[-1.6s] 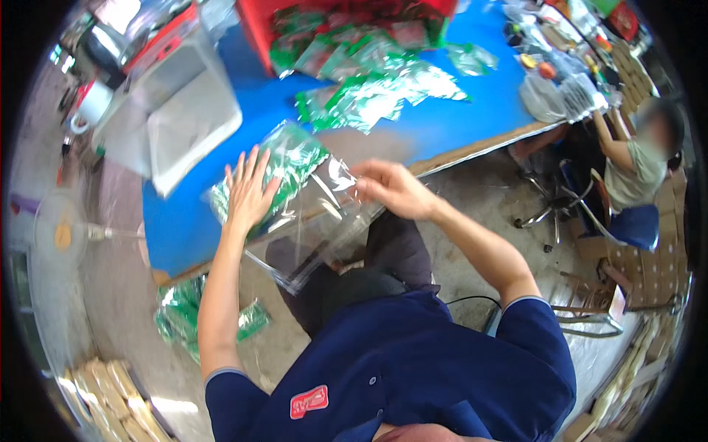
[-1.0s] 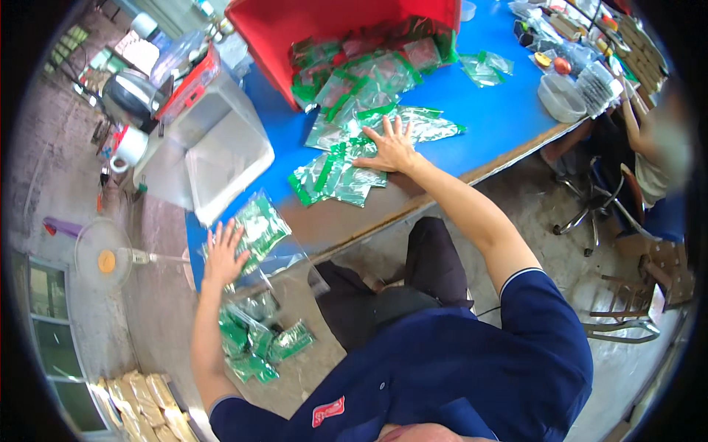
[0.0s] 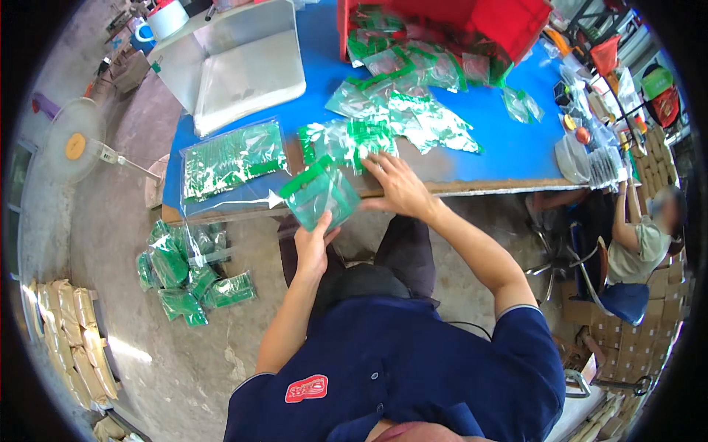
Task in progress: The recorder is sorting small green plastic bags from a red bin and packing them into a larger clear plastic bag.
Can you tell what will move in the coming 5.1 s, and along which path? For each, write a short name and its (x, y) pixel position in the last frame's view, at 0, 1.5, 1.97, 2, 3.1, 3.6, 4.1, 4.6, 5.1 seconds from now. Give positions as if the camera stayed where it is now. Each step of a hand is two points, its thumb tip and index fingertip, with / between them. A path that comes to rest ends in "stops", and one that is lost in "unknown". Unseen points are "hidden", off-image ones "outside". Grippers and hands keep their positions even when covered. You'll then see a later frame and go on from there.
stack of small green bags: (320, 194) (308, 211) (318, 239) (331, 249) (320, 205) (333, 205) (333, 199) (333, 203) (348, 219)
left hand: (328, 213)/(326, 208) (316, 220)/(319, 209) (321, 239)/(315, 223) (323, 239)/(318, 224) (325, 224)/(324, 208) (329, 227)/(328, 211) (327, 225)/(328, 209) (329, 225)/(330, 210) (346, 236)/(348, 220)
right hand: (365, 192)/(369, 158) (349, 192)/(342, 171) (362, 204)/(349, 195) (361, 205)/(351, 197) (364, 213)/(357, 185) (373, 176)/(374, 160) (390, 136)/(408, 121) (418, 146)/(440, 129) (417, 191)/(415, 174)

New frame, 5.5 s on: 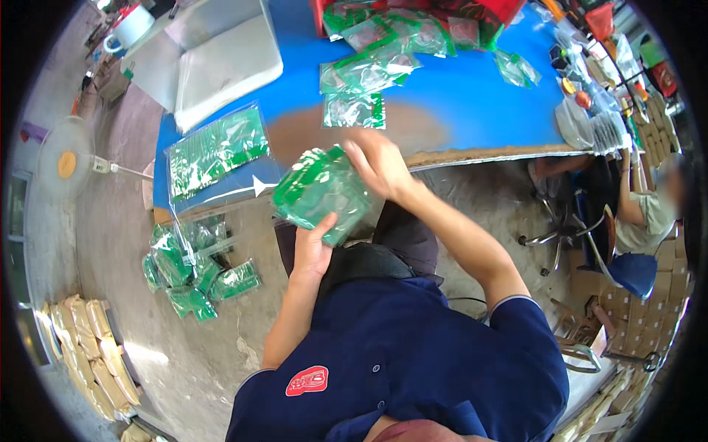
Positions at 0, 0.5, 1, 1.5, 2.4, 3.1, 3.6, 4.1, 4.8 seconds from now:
stack of small green bags: (323, 194) (312, 194) (309, 192) (292, 200) (312, 199) (308, 193) (324, 192) (311, 220) (324, 195)
left hand: (334, 215)/(323, 194) (319, 217)/(313, 198) (315, 215)/(312, 197) (300, 223)/(295, 202) (311, 226)/(315, 205) (306, 225)/(309, 204) (323, 221)/(323, 202) (310, 246)/(310, 223) (326, 223)/(327, 201)
right hand: (348, 149)/(347, 139) (340, 100)/(352, 83) (337, 116)/(346, 106) (354, 167)/(341, 158) (379, 75)/(394, 64) (355, 130)/(353, 113) (383, 46)/(400, 23) (358, 100)/(368, 63) (388, 158)/(382, 131)

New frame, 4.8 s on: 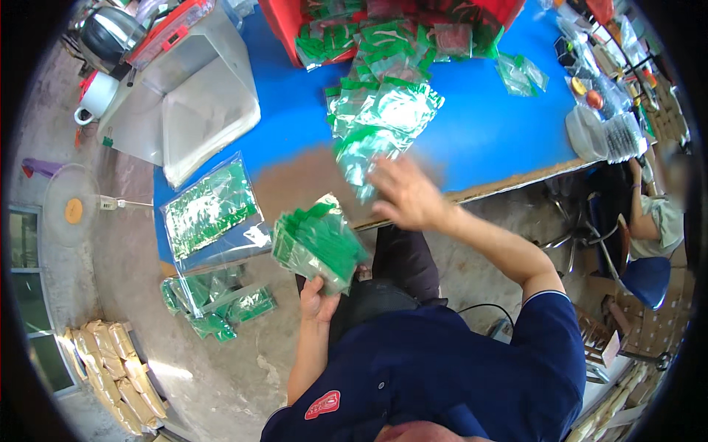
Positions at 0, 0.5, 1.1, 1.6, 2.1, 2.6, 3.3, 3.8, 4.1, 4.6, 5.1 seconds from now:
stack of small green bags: (319, 243) (310, 248) (324, 233) (323, 231) (319, 238) (310, 243) (308, 181) (313, 184) (310, 174) (308, 174) (297, 221)
left hand: (322, 275)/(323, 246) (317, 281)/(313, 250) (326, 271)/(327, 241) (323, 268)/(331, 236) (314, 276)/(319, 246) (314, 279)/(312, 249) (323, 218)/(305, 180) (326, 205)/(271, 154) (320, 203)/(258, 149) (327, 209)/(279, 157) (315, 258)/(299, 212)
right hand: (379, 203)/(371, 174) (353, 246)/(354, 238) (348, 143)/(352, 111) (386, 124)/(406, 94) (365, 203)/(378, 166) (343, 225)/(331, 199) (332, 210)/(328, 132) (327, 213)/(334, 135) (326, 204)/(332, 137) (327, 212)/(329, 155) (330, 249)/(340, 209)

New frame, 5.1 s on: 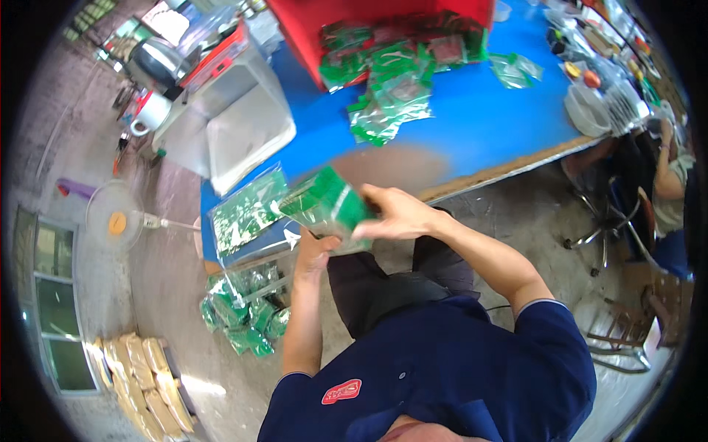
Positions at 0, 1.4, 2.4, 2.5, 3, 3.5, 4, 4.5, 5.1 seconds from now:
large clear plastic bag: (256, 223) (259, 223) (294, 210) (293, 210) (327, 197) (326, 202) (320, 202) (272, 217) (259, 217)
stack of small green bags: (329, 210) (388, 151) (341, 190) (331, 195) (310, 185) (305, 184) (303, 171) (282, 188) (273, 190)
left hand: (344, 241)/(331, 206) (265, 265)/(261, 252) (337, 168)/(332, 168) (340, 167)/(336, 167) (255, 199)/(259, 193) (269, 206)/(262, 189) (328, 206)/(305, 172) (262, 239)/(274, 203) (354, 232)/(360, 227)
right hand: (356, 229)/(366, 200) (390, 177)/(407, 133) (333, 180)/(334, 169) (331, 181)/(332, 174) (298, 182)/(329, 172) (313, 203)/(331, 175) (390, 159)/(389, 146) (367, 153)/(378, 111) (378, 209)/(377, 184)

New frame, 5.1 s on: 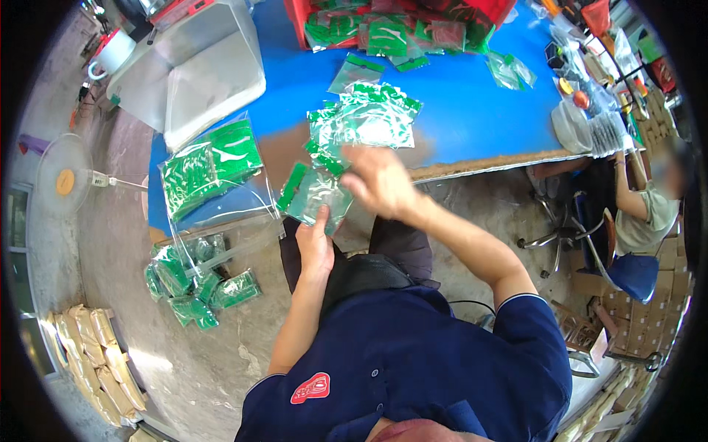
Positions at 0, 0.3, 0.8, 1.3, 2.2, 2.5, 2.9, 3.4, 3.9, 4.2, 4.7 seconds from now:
stack of small green bags: (314, 197) (318, 196) (318, 202) (303, 211) (292, 204) (294, 200) (305, 197) (306, 202) (299, 205) (314, 220) (315, 212)
left hand: (318, 206)/(323, 201) (324, 210)/(322, 200) (329, 213)/(328, 203) (315, 223)/(312, 209) (306, 221)/(303, 207) (311, 220)/(307, 204) (318, 213)/(317, 199) (316, 218)/(315, 204) (312, 224)/(307, 205) (322, 240)/(316, 221) (324, 236)/(319, 214)
right hand: (348, 184)/(351, 157) (356, 189)/(352, 158) (350, 162)/(345, 137) (352, 191)/(348, 161) (337, 197)/(335, 184) (334, 164)/(332, 137) (361, 164)/(359, 146) (337, 150)/(338, 145) (354, 66)/(367, 44) (363, 58)/(380, 31) (372, 129)/(363, 103)

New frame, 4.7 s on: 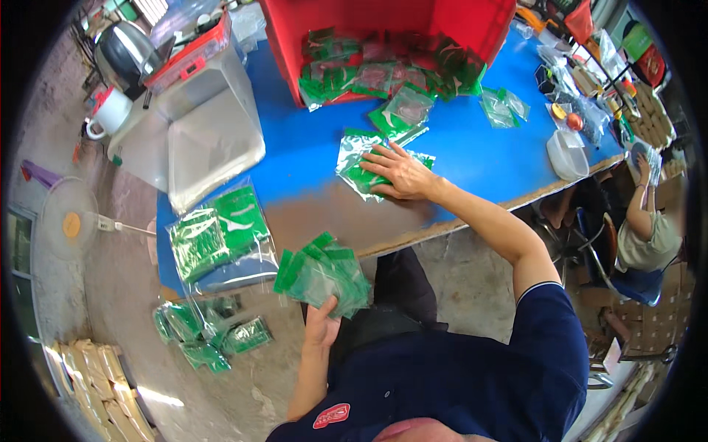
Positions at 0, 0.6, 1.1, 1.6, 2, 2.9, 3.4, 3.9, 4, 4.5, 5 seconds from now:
stack of small green bags: (323, 276) (328, 271) (317, 272) (319, 272) (313, 230) (350, 221) (354, 218) (354, 213) (351, 218) (318, 279) (322, 271)
small pile of green bags: (403, 113) (403, 113) (403, 113) (403, 113) (403, 113) (403, 113) (403, 113) (403, 113) (403, 113) (370, 160) (374, 158)
left hand: (333, 300)/(327, 276) (341, 299)/(329, 274) (325, 295)/(319, 274) (332, 295)/(321, 273) (341, 265)/(322, 239) (358, 244)/(321, 201) (361, 247)/(330, 207) (367, 232)/(344, 206) (365, 234)/(348, 211) (323, 301)/(321, 279) (327, 301)/(323, 280)
right hand: (372, 192)/(362, 166) (350, 195)/(363, 191) (368, 212)/(381, 187) (358, 238)/(350, 222) (349, 267)/(355, 174) (378, 236)/(370, 188) (371, 206)/(351, 177) (381, 167)/(351, 183) (384, 162)/(352, 178) (360, 195)/(359, 164) (363, 178)/(362, 159)

